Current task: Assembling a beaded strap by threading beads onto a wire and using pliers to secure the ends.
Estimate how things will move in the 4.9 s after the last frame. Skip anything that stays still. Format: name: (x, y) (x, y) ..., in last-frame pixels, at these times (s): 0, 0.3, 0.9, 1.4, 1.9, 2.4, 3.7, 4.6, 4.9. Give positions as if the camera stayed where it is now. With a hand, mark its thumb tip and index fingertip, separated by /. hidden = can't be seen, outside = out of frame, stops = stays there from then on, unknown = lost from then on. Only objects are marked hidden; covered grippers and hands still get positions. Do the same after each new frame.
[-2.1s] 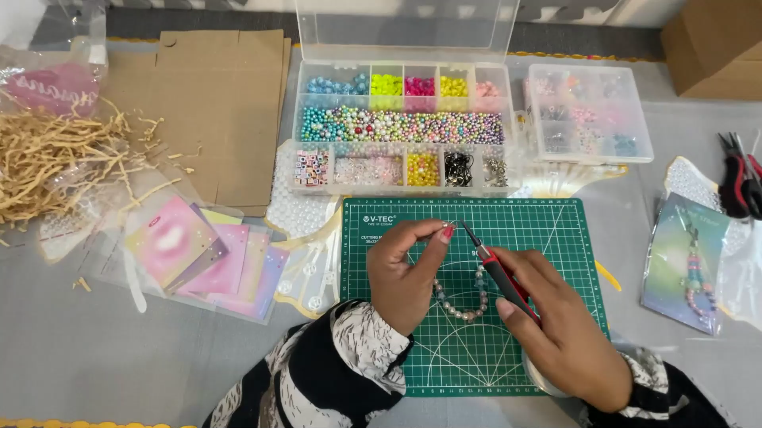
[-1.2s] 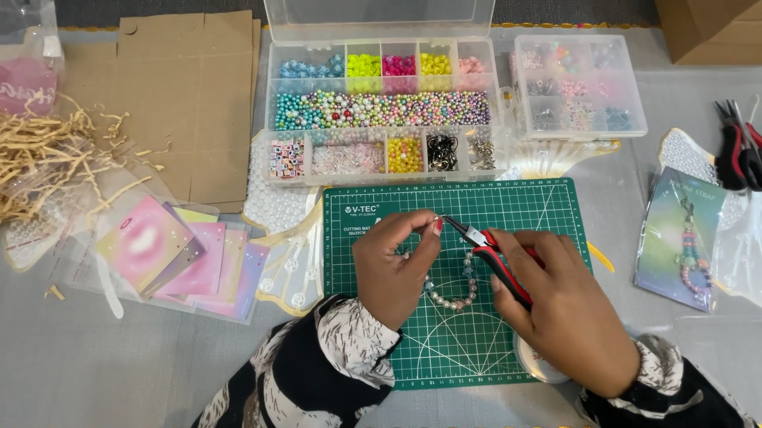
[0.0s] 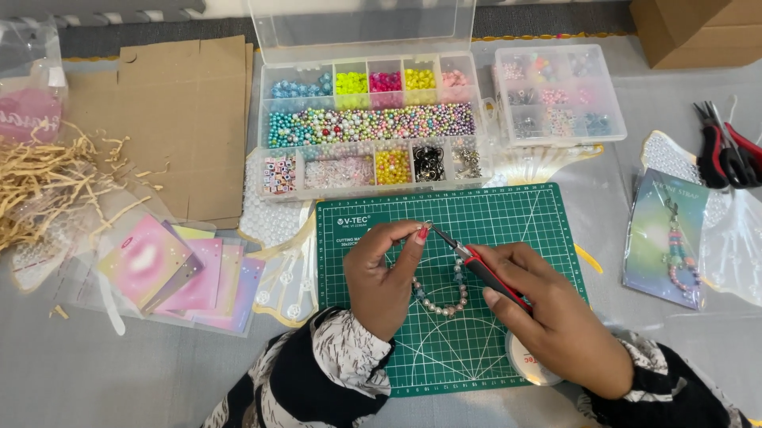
red-handled pliers: (481, 266) (483, 266) (500, 253) (494, 264) (488, 268) (491, 270) (542, 217) (552, 212) (552, 212)
left hand: (420, 234)/(424, 224) (421, 237)/(426, 225) (433, 238)/(436, 228) (425, 246)/(429, 236) (424, 246)/(424, 237) (430, 250)/(434, 248) (433, 251)/(438, 252) (487, 286)/(491, 284) (492, 293)/(495, 294)
right hand: (486, 291)/(464, 246) (487, 289)/(465, 246) (510, 271)/(499, 232) (495, 291)/(494, 242) (485, 298)/(491, 250) (484, 303)/(492, 255) (529, 249)/(540, 203) (499, 278)/(499, 271) (508, 280)/(488, 276)

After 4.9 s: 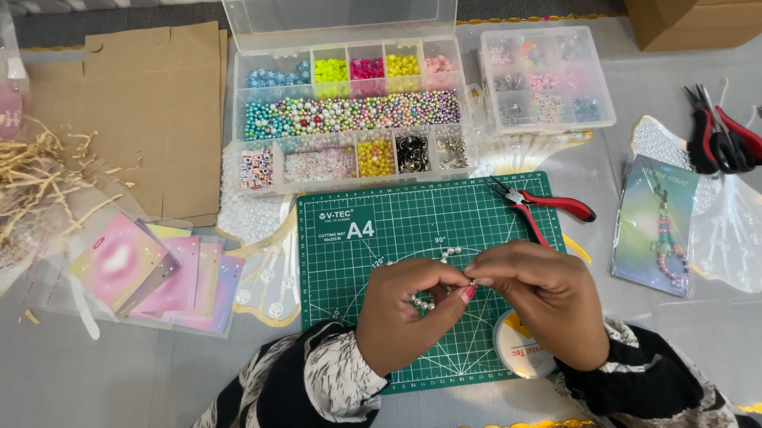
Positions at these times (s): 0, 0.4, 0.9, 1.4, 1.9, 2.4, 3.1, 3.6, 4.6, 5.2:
pastel beaded strand: (426, 301) (432, 298) (440, 299) (441, 297) (442, 297) (438, 299) (436, 297) stops
left hand: (471, 289)/(475, 289) (472, 288)/(476, 290) (478, 293)/(480, 300) (476, 293)/(479, 300) (477, 292)/(480, 301) (469, 294)/(470, 305) (471, 289)/(473, 296) stops
right hand: (489, 274)/(468, 271) (486, 274)/(474, 269) (518, 272)/(519, 275) (513, 278)/(517, 280) (515, 278)/(518, 285) (513, 287)/(513, 293) (506, 290)/(511, 294) stops

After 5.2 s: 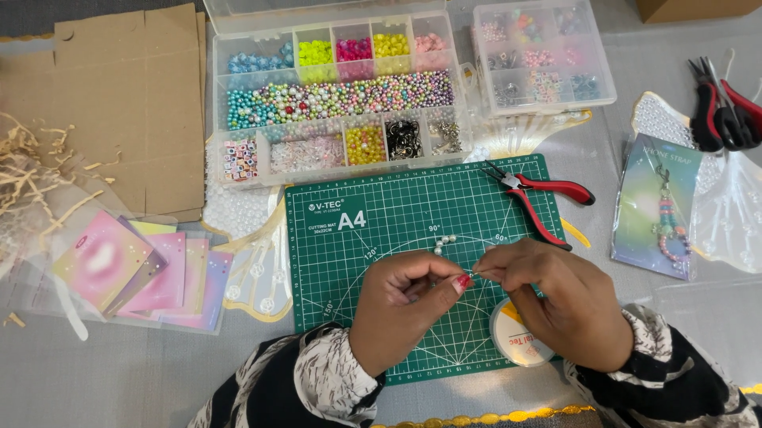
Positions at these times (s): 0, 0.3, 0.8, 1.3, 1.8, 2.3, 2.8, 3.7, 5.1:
pastel beaded strand: (431, 283) (432, 282) (432, 280) (427, 275) (420, 288) (423, 309) (411, 318) (423, 291) (437, 268)
left hand: (466, 282)/(471, 286) (467, 282)/(470, 286) (463, 281)/(466, 290) (462, 268)/(467, 273) (461, 268)/(460, 246) (429, 257)/(437, 241) (400, 244)/(406, 226) (319, 196)/(332, 190) (402, 217)/(409, 213)
right hand: (500, 274)/(510, 286) (497, 280)/(512, 289) (505, 292)/(505, 299) (480, 262)/(462, 239) (482, 262)/(470, 252) (452, 257)/(449, 244) (421, 243)/(426, 234) (475, 235)/(468, 230) outside

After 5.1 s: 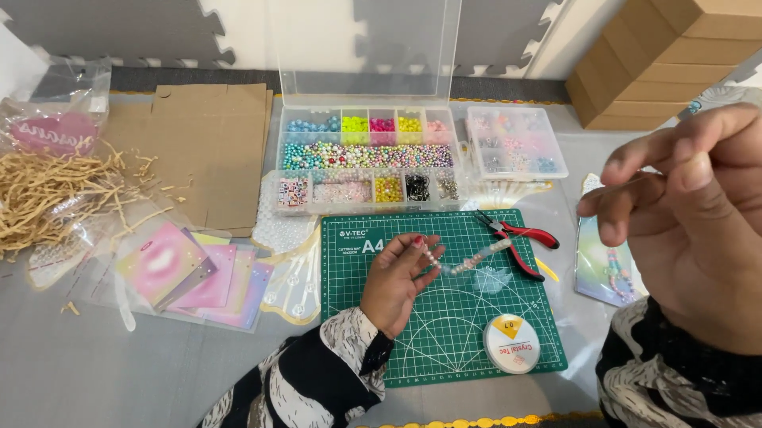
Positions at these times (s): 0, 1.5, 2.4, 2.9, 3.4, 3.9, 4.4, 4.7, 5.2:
pastel beaded strand: (457, 269) (412, 287) (407, 287) (416, 295) (423, 303) (429, 305) (428, 306) (421, 297) (413, 278)
black-handled scissors: (651, 191) (651, 191) (562, 266) (483, 332) (485, 328) (486, 330) (487, 332) (584, 314) (613, 269)
left hand: (421, 244)/(426, 242) (425, 265)/(431, 274) (423, 267)/(427, 273) (435, 275)/(438, 285) (445, 287)/(446, 296) (447, 288)/(449, 299) (447, 289)/(449, 300) (439, 281)/(441, 288) (428, 260)/(432, 268)
right hand: (691, 158)/(686, 159) (698, 202)/(692, 196) unknown

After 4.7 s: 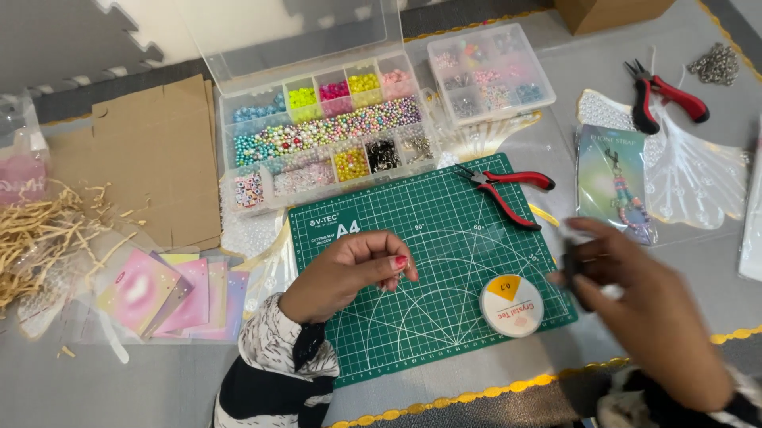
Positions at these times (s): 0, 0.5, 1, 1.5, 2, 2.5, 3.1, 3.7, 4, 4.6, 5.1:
pastel beaded strand: (387, 284) (375, 264) (374, 259) (369, 254) (387, 278) hidden hidden (370, 247) (371, 251) hidden hidden
black-handled scissors: (574, 267) (617, 201) stops
left hand: (403, 263)/(408, 269) (388, 241)/(395, 248) (385, 238)/(396, 241) (374, 229)/(385, 230) (378, 225)/(384, 230) (398, 228)/(407, 221) (389, 217)/(398, 213) (374, 207)/(385, 202) (376, 209)/(386, 203) (390, 220)/(400, 217) (391, 221)/(398, 222)
right hand: (565, 286)/(560, 232) (656, 223)/(622, 199) (391, 230)/(370, 217) (389, 217)/(382, 222) (415, 232)/(417, 246) (412, 225)/(400, 218) (384, 56)/(375, 58) (278, 109)/(286, 113) (266, 88)/(263, 103) (416, 204)/(406, 198) (412, 212)/(404, 209)

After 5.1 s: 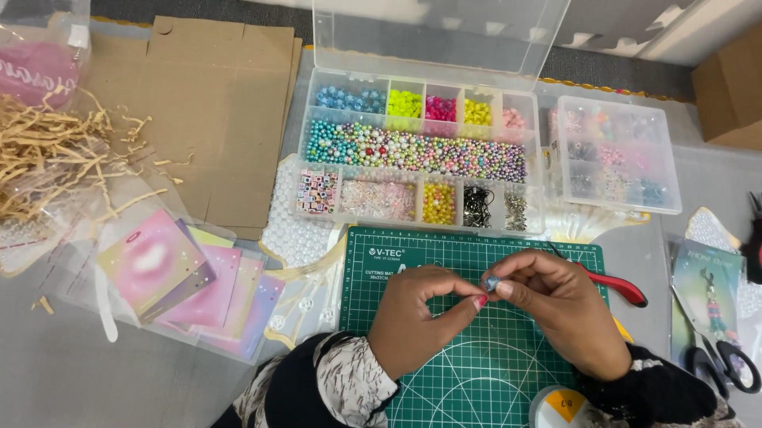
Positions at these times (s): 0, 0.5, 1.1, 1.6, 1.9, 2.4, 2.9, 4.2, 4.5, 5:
large blue bead: (492, 283) (490, 288) (487, 291) (487, 293) (488, 292) (487, 294) stops
left hand: (485, 298)/(491, 299) (482, 302)/(485, 311) (484, 308)/(486, 317) (484, 310)/(482, 320) (484, 310)/(483, 320) (484, 310)/(483, 322) (486, 305)/(485, 311) (483, 295)/(483, 295) (482, 298)/(480, 296) (483, 299)/(486, 295)
right hand: (499, 285)/(490, 277) (501, 287)/(487, 277) (497, 292)/(482, 282) (500, 293)/(482, 276) (499, 289)/(482, 283) (495, 299)/(483, 286) (496, 297)/(482, 287) (507, 292)/(490, 287) (498, 304)/(482, 289) (501, 299)/(491, 299)

